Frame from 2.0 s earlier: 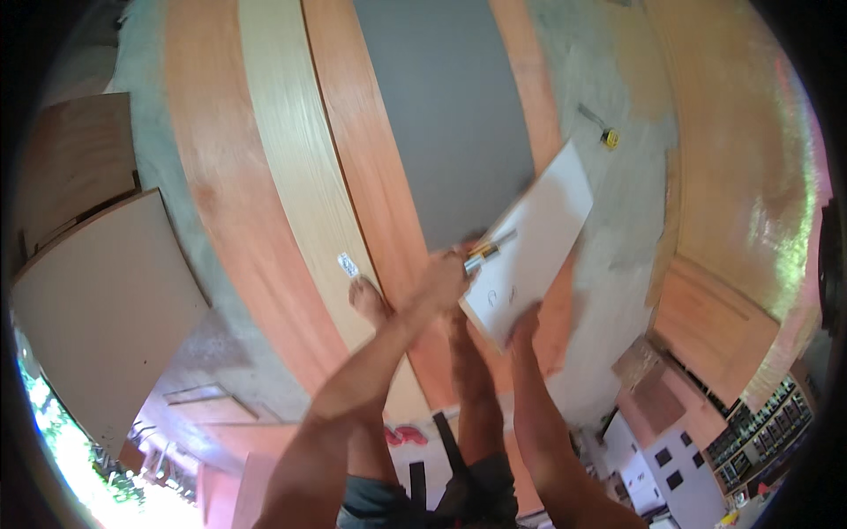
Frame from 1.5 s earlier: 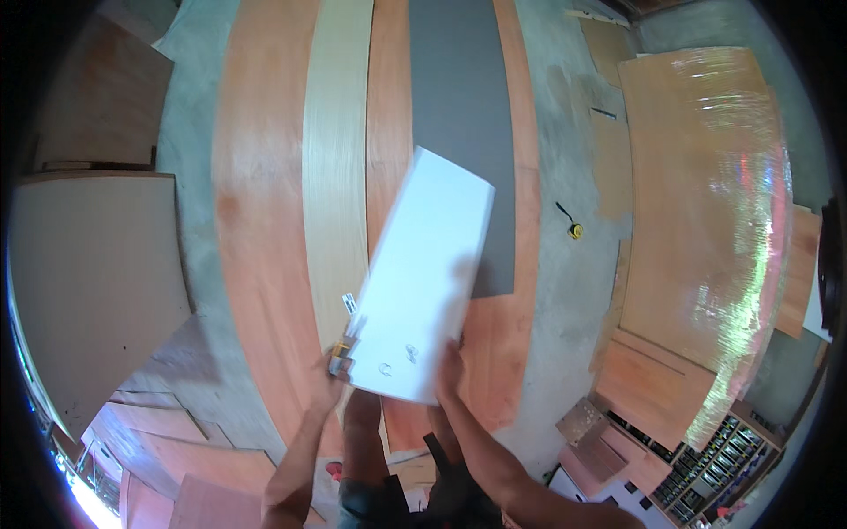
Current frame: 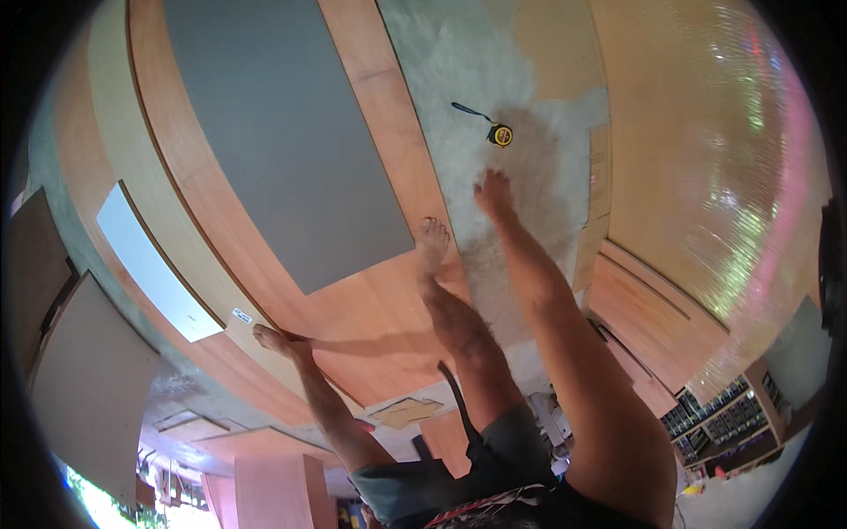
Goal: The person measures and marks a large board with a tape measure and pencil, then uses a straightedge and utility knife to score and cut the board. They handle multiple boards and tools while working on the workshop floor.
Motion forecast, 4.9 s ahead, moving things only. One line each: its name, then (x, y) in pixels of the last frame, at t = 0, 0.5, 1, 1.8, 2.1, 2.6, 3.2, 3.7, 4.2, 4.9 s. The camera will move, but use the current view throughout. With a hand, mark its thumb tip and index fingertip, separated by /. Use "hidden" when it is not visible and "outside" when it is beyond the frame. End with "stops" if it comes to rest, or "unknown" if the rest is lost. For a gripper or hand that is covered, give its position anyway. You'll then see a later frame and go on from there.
yellow and black tape measure: (500, 135) (485, 183) (410, 509) outside outside outside outside outside outside outside
utility knife: (289, 452) (354, 487) (377, 462) outside outside (399, 522) outside (324, 521) (335, 517) (327, 481)
left hand: (283, 356)/(284, 351) (363, 472)/(358, 472) (402, 467)/(394, 446) outside outside (390, 523)/(394, 516) outside/(301, 527) (318, 521)/(321, 519) (330, 519)/(332, 515) (321, 485)/(319, 478)
right hand: (475, 186)/(486, 172) (474, 187)/(482, 177) (418, 474)/(384, 438) outside outside outside outside outside outside outside

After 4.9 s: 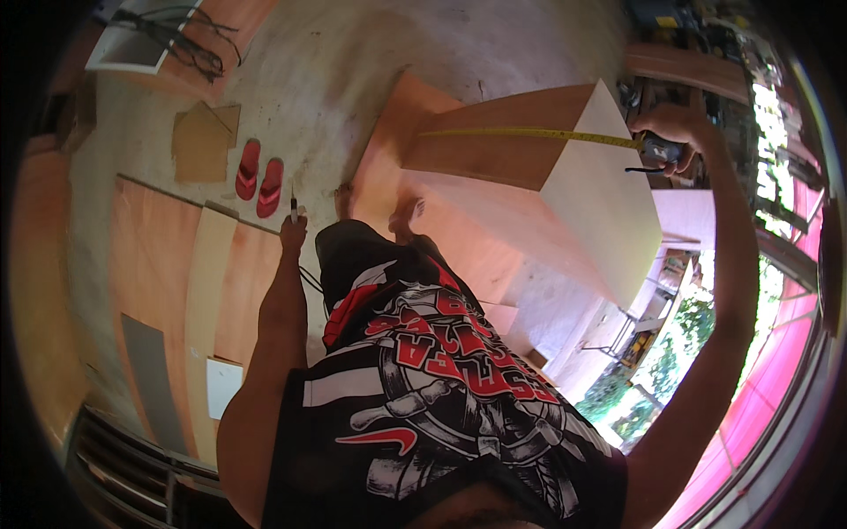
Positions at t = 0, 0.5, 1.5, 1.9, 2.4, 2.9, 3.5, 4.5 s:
yellow and black tape measure: (658, 151) (645, 138) (642, 151) (637, 164) (636, 169) (637, 167) (637, 172) (642, 182)
utility knife: (294, 208) (303, 201) (301, 205) (297, 205) (293, 197) (297, 206) (301, 204) (561, 215)
left hand: (304, 216)/(300, 219) (313, 209)/(310, 213) (312, 212)/(309, 213) (307, 213)/(304, 216) (306, 205)/(304, 207) (308, 213)/(305, 216) (312, 211)/(310, 213) (542, 220)/(542, 205)
right hand: (632, 126)/(639, 135) (612, 116)/(621, 127) (608, 135)/(619, 141) (608, 147)/(623, 157) (609, 152)/(627, 164) (607, 151)/(619, 154) (612, 153)/(628, 168) (614, 160)/(625, 176)

